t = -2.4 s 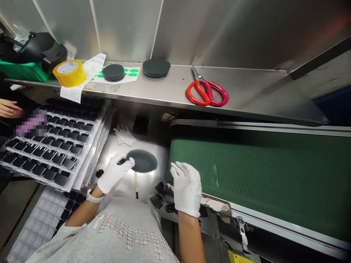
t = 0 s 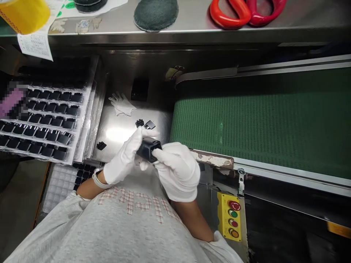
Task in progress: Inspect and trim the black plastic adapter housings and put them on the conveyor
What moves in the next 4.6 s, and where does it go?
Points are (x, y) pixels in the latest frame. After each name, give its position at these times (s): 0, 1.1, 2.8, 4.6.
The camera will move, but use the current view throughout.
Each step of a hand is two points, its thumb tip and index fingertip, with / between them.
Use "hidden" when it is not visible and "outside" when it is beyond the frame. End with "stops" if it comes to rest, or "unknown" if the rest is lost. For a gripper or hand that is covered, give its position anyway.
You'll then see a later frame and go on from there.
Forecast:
black plastic adapter housing: (149, 149) (143, 150) (160, 150) outside
left hand: (138, 126)/(157, 134) (133, 129)/(139, 135) (157, 155)/(149, 145) (172, 157)/(164, 140)

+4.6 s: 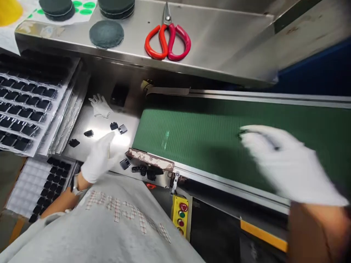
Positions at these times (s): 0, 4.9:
left hand: (120, 152)/(116, 138) (67, 151)/(68, 147)

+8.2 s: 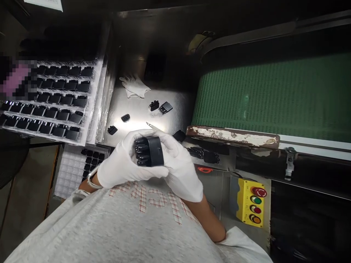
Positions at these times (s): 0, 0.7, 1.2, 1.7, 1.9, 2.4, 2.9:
black plastic adapter housing: (149, 151) (147, 146) (150, 150) (148, 143) (148, 147) (148, 149) (149, 151)
left hand: (167, 171)/(155, 131) (162, 154)/(151, 138) unknown
right hand: (147, 142)/(142, 134) (153, 145)/(151, 140) (148, 143)/(150, 139) (153, 146)/(146, 150) (153, 153)/(145, 155) (151, 154)/(154, 151) (150, 154)/(154, 151)

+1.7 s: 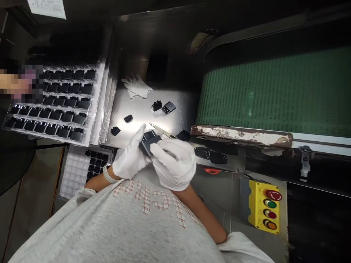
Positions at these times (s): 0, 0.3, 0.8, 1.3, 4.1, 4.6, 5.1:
black plastic adapter housing: (150, 142) (151, 147) (150, 149) (152, 151) (148, 160) (148, 158) (147, 153)
left hand: (150, 131)/(158, 128) (163, 161)/(155, 129) unknown
right hand: (155, 146)/(148, 149) (155, 153)/(147, 154) (154, 154)/(156, 150) (153, 154)/(156, 150) (146, 158)/(167, 173) (148, 160)/(150, 159) (156, 155)/(155, 157)

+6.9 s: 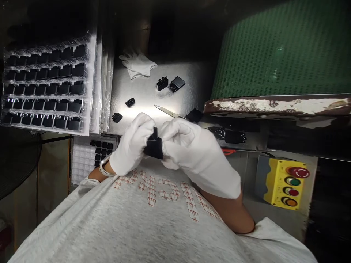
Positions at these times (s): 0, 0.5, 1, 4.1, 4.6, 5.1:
black plastic adapter housing: (177, 85) (177, 85) (177, 85) (177, 85) (174, 83) (160, 105)
left hand: (154, 120)/(145, 137) (152, 123)/(152, 142) (149, 134)/(150, 147) unknown
right hand: (155, 143)/(169, 145) (160, 147)/(165, 148) (163, 165)/(163, 162) (145, 135)/(148, 132) (170, 82)/(178, 76) (152, 108)/(160, 85)

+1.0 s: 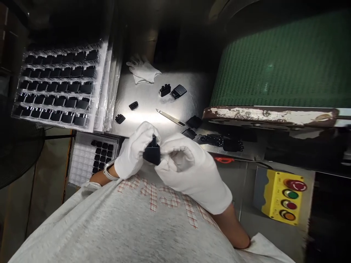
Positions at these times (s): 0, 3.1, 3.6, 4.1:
black plastic adapter housing: (178, 92) (178, 92) (177, 90) (163, 108)
right hand: (161, 158)/(162, 154) (146, 136)/(149, 134) (173, 88)/(180, 84) (154, 109)/(163, 89)

